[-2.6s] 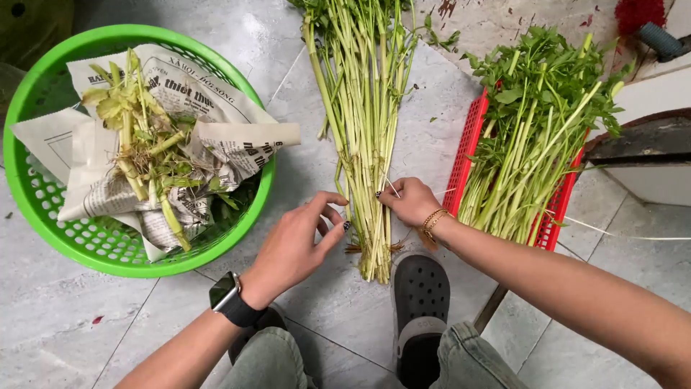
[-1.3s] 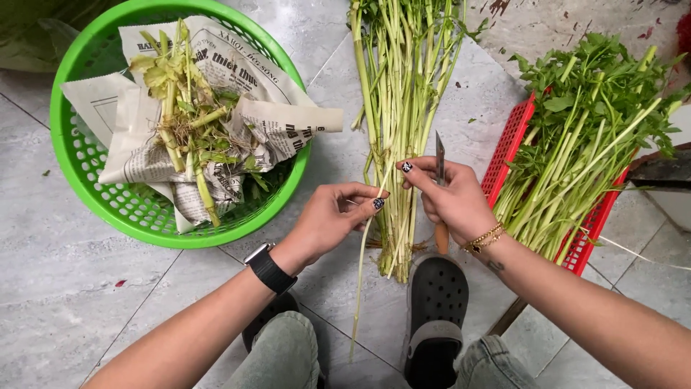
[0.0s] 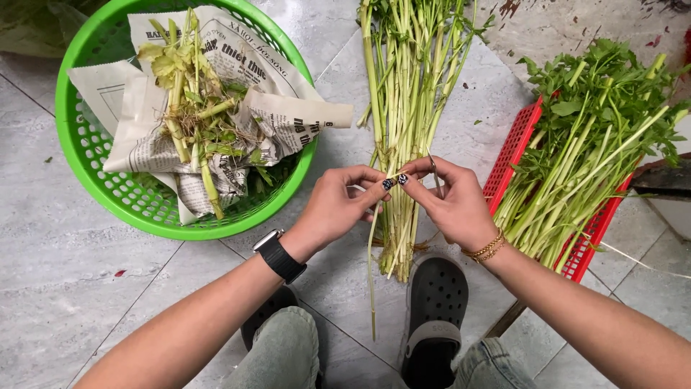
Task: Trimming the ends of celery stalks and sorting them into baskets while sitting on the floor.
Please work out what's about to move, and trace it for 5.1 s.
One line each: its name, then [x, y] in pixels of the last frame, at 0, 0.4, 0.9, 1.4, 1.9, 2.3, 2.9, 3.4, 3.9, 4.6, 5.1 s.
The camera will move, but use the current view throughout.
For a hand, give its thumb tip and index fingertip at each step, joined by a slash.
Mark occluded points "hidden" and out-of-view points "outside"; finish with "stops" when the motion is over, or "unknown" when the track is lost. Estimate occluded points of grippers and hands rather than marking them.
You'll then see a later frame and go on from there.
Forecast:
small knife with orange handle: [437, 184] [429, 184] [375, 185] [466, 141] [471, 159] [475, 174] [489, 186] [499, 184] outside [617, 248] [452, 190]
thin pale celery stalk: [373, 232] [372, 228] [357, 241] [373, 213] [371, 232] [373, 222] [429, 205] [405, 206] [404, 214] [414, 208] [414, 176]
thin green celery sprig: hidden hidden hidden hidden hidden hidden [452, 98] [476, 110] [663, 157] [588, 228] hidden
left hand: [385, 183]/[387, 182] [383, 179]/[387, 180] [376, 192]/[381, 184] [389, 196]/[394, 195] [408, 199]/[412, 198] [401, 189]/[407, 187] [424, 209]/[433, 212] [419, 185]/[431, 193] [411, 185]/[421, 184] [411, 161]/[419, 160] [417, 133]/[425, 133]
right hand: [405, 178]/[405, 169] [395, 184]/[397, 173] [325, 188]/[307, 167] [437, 140]/[436, 151] [311, 128]/[314, 82] [442, 146]/[437, 172] [450, 167]/[451, 176] [467, 153]/[471, 165] outside [586, 246]/[586, 243] [418, 209]/[409, 195]

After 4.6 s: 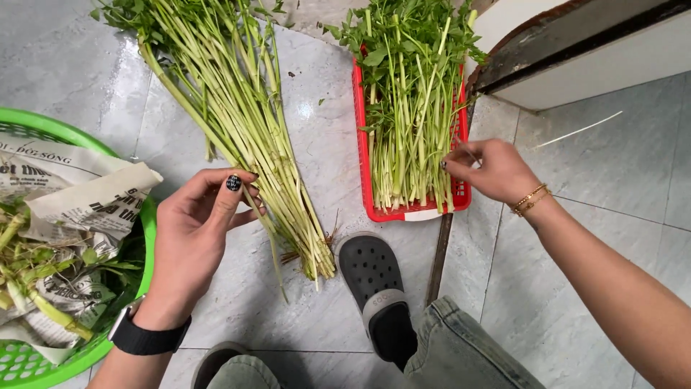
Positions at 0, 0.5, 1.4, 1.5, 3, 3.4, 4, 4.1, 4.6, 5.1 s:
small knife with orange handle: [471, 157] [296, 189] [356, 63] [364, 53] [467, 93] [421, 139] [298, 145] [296, 147] [306, 153] [312, 152]
thin pale celery stalk: [266, 227] [239, 202] [276, 138] [281, 129] [444, 96] [420, 121] hidden hidden hidden hidden
left hand: [238, 186]/[252, 179] [209, 165]/[226, 158] [274, 242]/[296, 232] [271, 238]/[295, 226] unknown
right hand: [449, 167]/[451, 163] [275, 223]/[264, 214] [306, 17]/[303, 22] [315, 10]/[312, 13] [446, 109]/[461, 115] [412, 159]/[422, 158] [292, 162]/[302, 162] [290, 168]/[302, 165] [292, 175]/[290, 175] [271, 154]/[283, 148]

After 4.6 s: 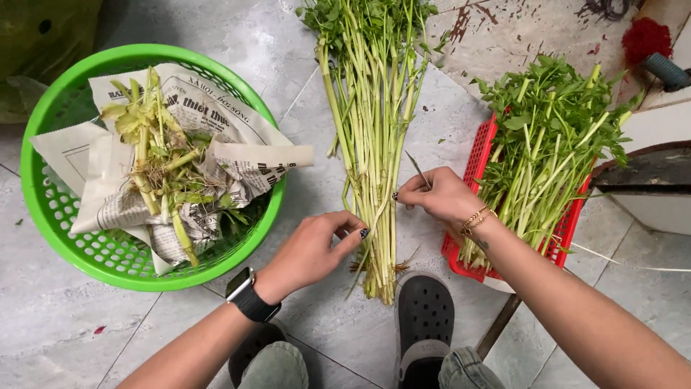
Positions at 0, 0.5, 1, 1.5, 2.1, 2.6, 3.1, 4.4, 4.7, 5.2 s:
small knife with orange handle: [425, 182] [422, 180] [430, 179] [418, 221] [421, 216] [424, 201] [320, 193] [305, 185] [306, 184] [330, 194]
slender curved celery stalk: [387, 211] [377, 206] [381, 199] [367, 212] [370, 220] [371, 213] [268, 202] [257, 196] [255, 190] [259, 186]
wispy celery top with few leaves: hidden hidden hidden hidden hidden hidden [194, 52] [152, 51] [165, 39] [194, 41]
left hand: [358, 233]/[360, 234] [358, 245]/[360, 246] [355, 232]/[360, 231] [343, 172]/[353, 156] [328, 175]/[334, 174] [181, 150]/[139, 166] [126, 161]/[115, 175] [131, 206]/[99, 159] [164, 184]/[191, 183] [251, 204]/[260, 176]
right hand: [405, 196]/[401, 194] [385, 168]/[395, 166] [396, 170]/[402, 170] [378, 226]/[380, 218] [380, 223]/[381, 214] [383, 212]/[381, 201] [276, 202]/[277, 196] [262, 190]/[266, 183] [259, 183]/[267, 178] [293, 194]/[284, 186]

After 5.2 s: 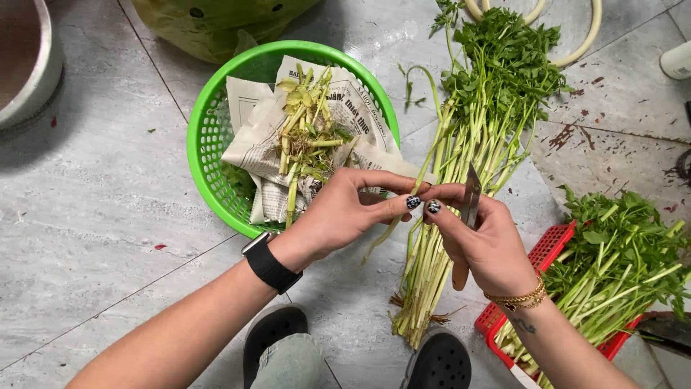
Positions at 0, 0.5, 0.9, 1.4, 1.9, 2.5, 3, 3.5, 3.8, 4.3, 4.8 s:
small knife with orange handle: [468, 221] [454, 212] [451, 215] [450, 217] [468, 251] [488, 268] [508, 240] [549, 218] [516, 229] [508, 233] [518, 229]
slender curved celery stalk: [413, 192] [427, 198] [428, 205] [432, 209] [443, 214] [427, 246] [463, 224] [488, 204] [483, 205] [470, 215] [480, 207]
wispy celery top with few leaves: [429, 78] hidden hidden hidden hidden [419, 124] stops
left hand: [412, 202]/[417, 185] [419, 215]/[423, 196] [420, 216]/[427, 200] [425, 223]/[429, 211] [436, 228]/[440, 214] [443, 224]/[443, 212] [453, 227]/[460, 228] [443, 242]/[452, 239] [444, 235]/[449, 244] [447, 226]/[446, 233] [437, 209]/[435, 207]
right hand: [437, 209]/[426, 201] [456, 208]/[431, 193] [453, 212]/[430, 203] [449, 212]/[424, 205] [482, 215]/[432, 197] [452, 257]/[440, 246] [474, 223]/[469, 219] [524, 193]/[508, 184] [482, 208]/[475, 219] [473, 217]/[466, 221] [487, 209]/[474, 209]

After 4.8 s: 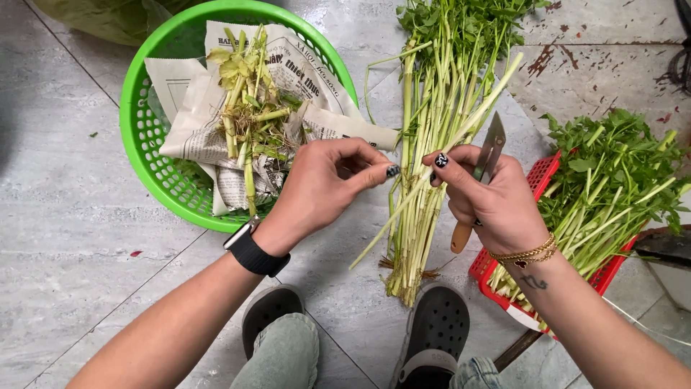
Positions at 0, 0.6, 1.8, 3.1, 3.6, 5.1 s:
small knife with orange handle: [480, 180] [510, 162] outside [666, 251] [495, 145] outside
slender curved celery stalk: [437, 162] [472, 137] [659, 167] [618, 231] hidden hidden
wispy celery top with few leaves: [368, 78] [368, 78] [368, 78] [368, 78] [368, 78] [621, 127]
left hand: [388, 173]/[387, 172] [273, 124]/[266, 69] [292, 140]/[284, 127] [295, 134]/[295, 119] [229, 128]/[228, 56] [409, 240]/[424, 232]
right hand: [445, 164]/[432, 166] [477, 139]/[465, 141] [684, 168]/[673, 171] [623, 233]/[623, 235] [483, 161]/[482, 151] [690, 184]/[689, 183]

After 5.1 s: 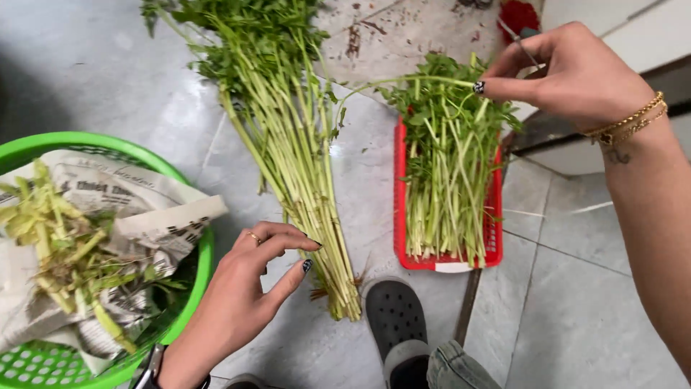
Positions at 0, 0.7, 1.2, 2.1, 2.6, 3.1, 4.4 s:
small knife with orange handle: [531, 56] [545, 211] [495, 206] [340, 219] [365, 228] [357, 224] [280, 314]
wispy celery top with few leaves: [405, 79] [509, 148] hidden hidden hidden hidden hidden
thick leafy celery stalk: hidden hidden hidden [317, 155] [326, 156] [311, 175] [251, 191]
left hand: [303, 270]/[315, 253] [330, 266]/[340, 256] [324, 257]/[312, 241] [309, 259]/[299, 228] [307, 266]/[293, 229] [303, 240]/[321, 249] [226, 330]/[228, 312]
right hand: [492, 92]/[493, 90] [518, 186]/[514, 179] [472, 215]/[473, 211] [321, 237]/[331, 235] [333, 229]/[340, 232] [324, 221]/[328, 223] [258, 300]/[242, 300]

